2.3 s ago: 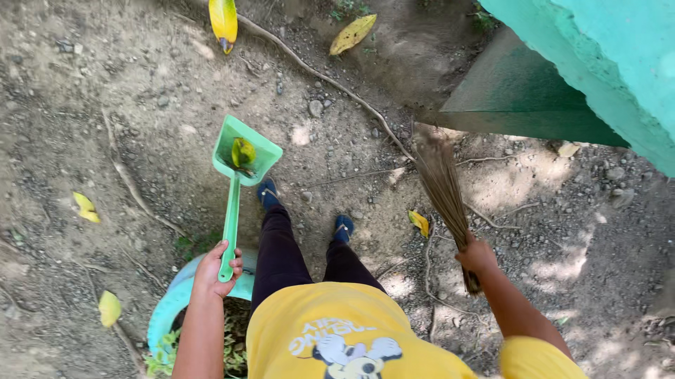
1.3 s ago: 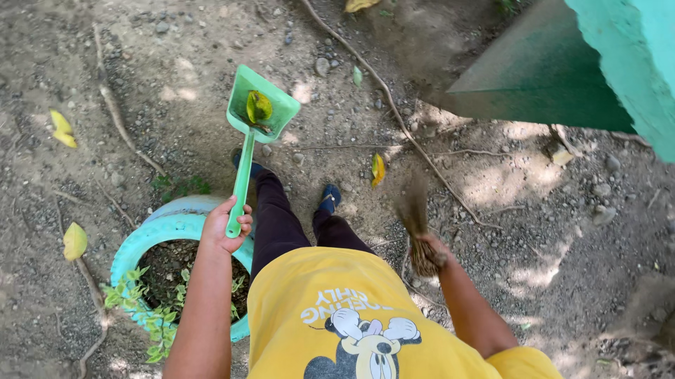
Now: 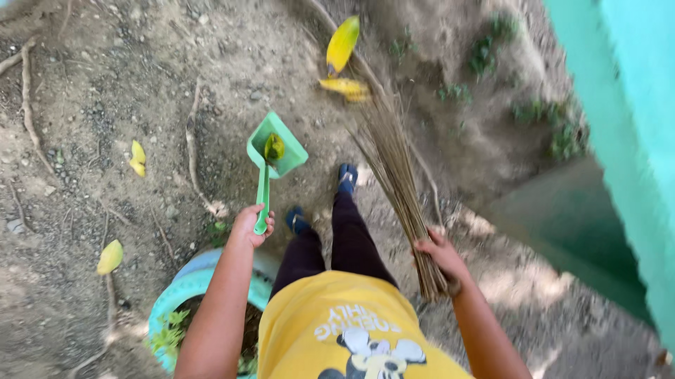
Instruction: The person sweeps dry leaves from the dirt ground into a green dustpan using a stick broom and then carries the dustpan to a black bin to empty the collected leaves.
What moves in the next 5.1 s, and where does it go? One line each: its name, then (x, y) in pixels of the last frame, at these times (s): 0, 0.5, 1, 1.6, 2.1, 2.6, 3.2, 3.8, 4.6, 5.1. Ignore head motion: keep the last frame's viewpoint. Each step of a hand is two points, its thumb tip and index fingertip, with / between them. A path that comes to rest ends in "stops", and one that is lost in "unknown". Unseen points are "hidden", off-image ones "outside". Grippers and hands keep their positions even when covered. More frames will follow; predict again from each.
green dustpan: (272, 158) (287, 126) (285, 117) (271, 126) (265, 119) (219, 99) (216, 91) (213, 97) (206, 109) (124, 84)
stick broom: (401, 195) (365, 141) (371, 150) (352, 145) (332, 130) (307, 26) outside (278, 49) (262, 57) outside
large yellow leaf with green tip: (343, 44) (316, 52) (299, 52) (293, 72) (274, 58) (248, 57) (248, 57) (231, 43) (215, 100) (134, 71)
long golden speckled leaf: (345, 87) (338, 84) (295, 79) (256, 97) (252, 86) (231, 87) (231, 86) (238, 90) (247, 95) (168, 57)
small golden leaf: hidden (356, 69) (316, 68) hidden hidden hidden hidden hidden hidden hidden
left hand: (263, 203)/(269, 209) (288, 139)/(295, 142) (282, 128)/(287, 130) (248, 143)/(257, 141) (254, 133)/(263, 132) (218, 114)/(227, 112) (223, 113)/(229, 110) (232, 102)/(236, 103) (224, 135)/(230, 138) (176, 159)/(187, 157)
right hand: (418, 239)/(419, 230) (390, 182)/(393, 153) (410, 197)/(407, 170) (391, 170)/(384, 146) (369, 157)/(365, 133) (330, 82)/(334, 62) outside (334, 33)/(322, 18) (323, 59)/(321, 47) outside

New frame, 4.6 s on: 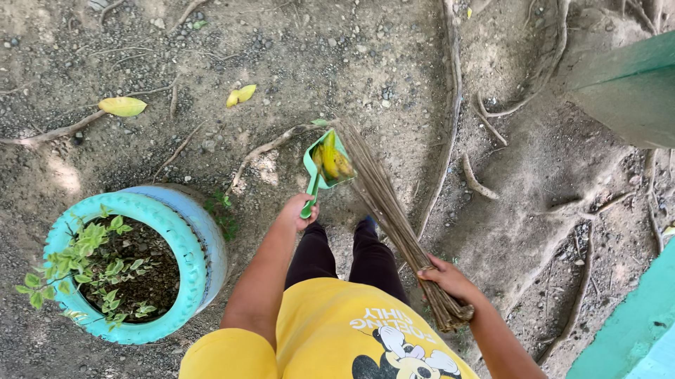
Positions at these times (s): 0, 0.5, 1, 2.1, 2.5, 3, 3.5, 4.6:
green dustpan: (325, 171) (314, 116) (273, 59) (195, 113) (194, 113) (196, 102) (192, 103) (121, 80)
stick broom: (392, 216) (450, 155) outside (345, 137) (291, 143) (387, 43) (339, 79) (194, 21)
large yellow leaf with green tip: (330, 156) (321, 95) (271, 45) (217, 116) (218, 117) (231, 115) (228, 117) (150, 56)
long golden speckled leaf: (344, 165) (337, 97) (294, 35) hidden hidden hidden hidden hidden
small folded pale yellow leaf: (242, 96) (242, 96) (242, 96) (242, 96) (242, 96) (242, 96) (242, 96) (146, 78)
left hand: (314, 197)/(313, 199) (277, 182)/(283, 187) (250, 166)/(252, 160) (213, 123)/(214, 125) (215, 122)/(216, 124) (195, 121)/(198, 125) (199, 118)/(201, 122) (150, 162)/(162, 157)
right hand: (419, 276)/(422, 255) (468, 213)/(470, 189) (477, 36)/(494, 30) (345, 170)/(353, 166) (316, 180)/(323, 174) (384, 88)/(402, 72) (339, 124)/(352, 111) (232, 26)/(239, 20)

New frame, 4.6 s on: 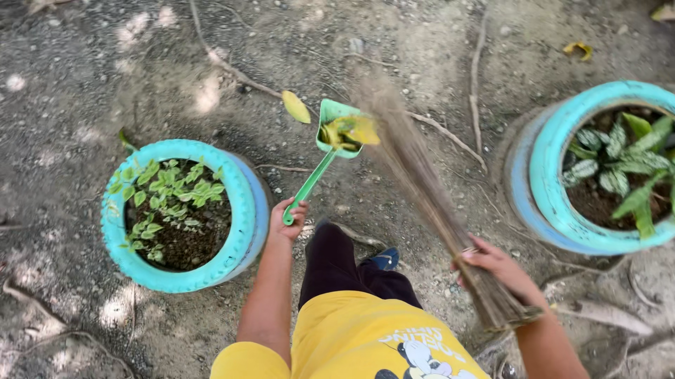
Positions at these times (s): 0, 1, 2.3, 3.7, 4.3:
green dustpan: (337, 141) outside outside outside outside
stick broom: (438, 211) (346, 118) outside outside outside
large yellow leaf with green tip: (361, 130) outside outside outside outside
pale yellow oval leaf: (296, 106) (319, 47) hidden hidden hidden
left hand: (292, 199)/(302, 202) (163, 109)/(176, 102) outside outside outside
right hand: (463, 259)/(460, 236) (351, 162)/(365, 140) outside outside outside

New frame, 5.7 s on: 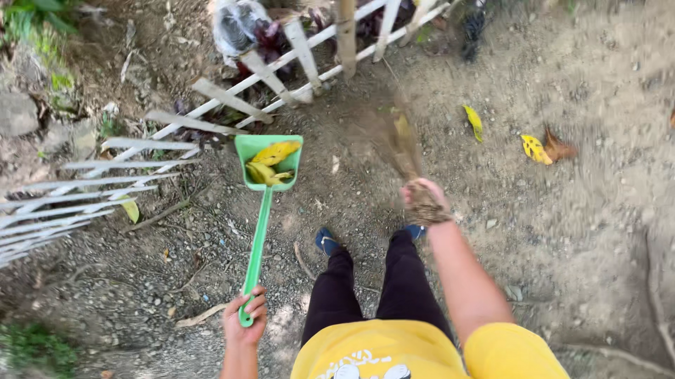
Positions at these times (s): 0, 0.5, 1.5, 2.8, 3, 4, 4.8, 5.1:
green dustpan: (269, 175) (383, 131) (397, 95) (502, 81) (514, 81) (543, 100) (558, 105) (558, 101)
stick broom: (406, 163) (466, 139) (486, 179) (592, 239) (558, 195) (521, 277) (522, 317) (526, 213)
long golden speckled leaf: (276, 153) (396, 115) (410, 91) (512, 89) (521, 89) hidden hidden hidden
long pale green leaf: (402, 126) (508, 154) (492, 136) (554, 175) (554, 175) (582, 172) (570, 162) (567, 156)
yellow leaf with black spots: (536, 149) (536, 149) (536, 149) (536, 149) (536, 149) (536, 149) (536, 149) (551, 120)
pointed brown leaf: (558, 147) (558, 147) (558, 147) (558, 147) (558, 147) (558, 147) (558, 147) (577, 122)
tangle of black string: (472, 32) (472, 32) (472, 32) (472, 32) (472, 32) (513, 107) (509, 103) (550, 106)
left hand: (245, 297)/(253, 282) (328, 229)/(333, 220) (321, 139)/(321, 131) (455, 90)/(450, 93) (484, 82)/(478, 84) (530, 79)/(523, 82) (545, 87)/(538, 88) (543, 84)/(537, 85)
right hand: (414, 179)/(407, 185) (476, 174)/(464, 178) (472, 203)/(461, 202) (557, 248)/(559, 254) (517, 206)/(513, 210) (496, 300)/(489, 303) (502, 317)/(495, 321) (503, 262)/(505, 257)

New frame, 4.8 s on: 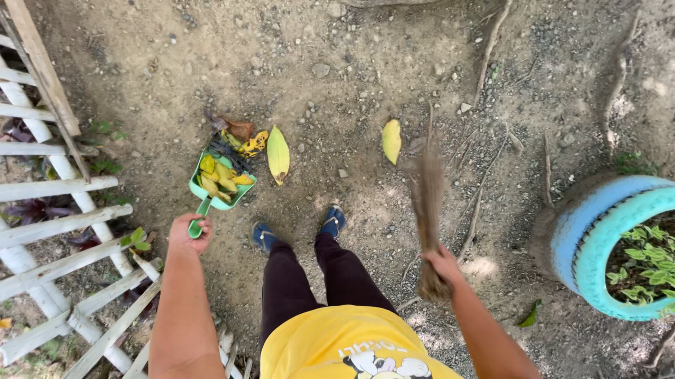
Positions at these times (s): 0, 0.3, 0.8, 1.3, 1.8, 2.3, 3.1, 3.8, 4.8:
green dustpan: (218, 184) (215, 176) (199, 183) (194, 169) (198, 129) (196, 146) (191, 177) (194, 196) (194, 201)
stick broom: (429, 216) (324, 221) (304, 194) (379, 106) outside outside (298, 107) (346, 147) (228, 116)
pale yellow oval leaf: (391, 140) (391, 140) (305, 112) (260, 90) (260, 90) (260, 90) (263, 129) (257, 150) (192, 161)
long pale green leaf: (277, 154) (274, 142) (270, 157) (270, 157) (270, 157) (270, 157) (270, 157) (270, 157) (245, 157)
yellow leaf with black spots: (253, 144) (239, 139) (255, 134) (255, 134) (255, 134) (255, 134) hidden hidden hidden
pointed brown leaf: (238, 130) (238, 124) (221, 119) (221, 119) (221, 119) (221, 119) (206, 157) (205, 175) (200, 190)
round orange-brown leaf: hidden hidden outside outside outside outside (244, 127) (155, 194) (155, 194)
tangle of black string: (227, 153) (225, 146) (225, 147) (225, 147) (225, 147) (225, 147) (230, 154) (225, 167) (229, 180)
left hand: (200, 211)/(201, 213) (198, 202)/(200, 204) (188, 202)/(193, 204) (183, 184)/(186, 187) (184, 160)/(200, 163) (209, 176)/(212, 178) (207, 194)/(209, 197) (206, 217)/(207, 220) (201, 207)/(203, 209)
right hand: (421, 254)/(430, 239) (363, 274)/(364, 245) (316, 239)/(327, 218) (401, 159)/(413, 122) outside outside (304, 147)/(318, 136) (346, 177)/(351, 178) (257, 170)/(266, 144)

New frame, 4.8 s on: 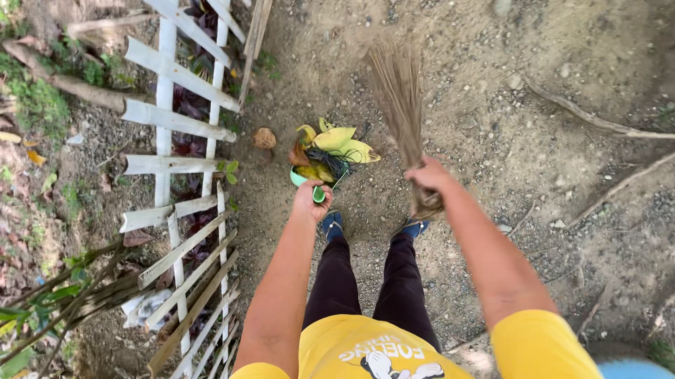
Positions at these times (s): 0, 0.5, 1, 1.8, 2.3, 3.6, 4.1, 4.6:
green dustpan: (316, 173) (313, 181) (308, 183) (259, 245) (261, 249) (609, 167) outside outside
stick broom: (406, 126) (369, 233) (378, 234) (299, 174) (319, 260) (617, 275) outside outside
long pale green leaf: (355, 152) (344, 165) (351, 139) (308, 206) (314, 208) (598, 159) outside outside
pointed brown leaf: (298, 156) (265, 189) (265, 189) (265, 189) hidden hidden hidden hidden
round orange-brown leaf: (265, 138) (265, 138) (265, 138) (265, 138) (277, 206) (609, 108) outside outside
tangle of black string: (328, 162) hidden hidden (282, 227) hidden hidden hidden hidden
left hand: (319, 182)/(319, 184) (319, 227)/(320, 226) (312, 262)/(314, 252) (279, 280)/(281, 280) (292, 290)/(293, 286) (523, 241)/(525, 222) outside outside
right hand: (405, 186)/(416, 165) (391, 279)/(395, 247) (414, 291)/(416, 248) (325, 225)/(329, 199) (368, 300)/(358, 263) (581, 370)/(616, 332) outside outside

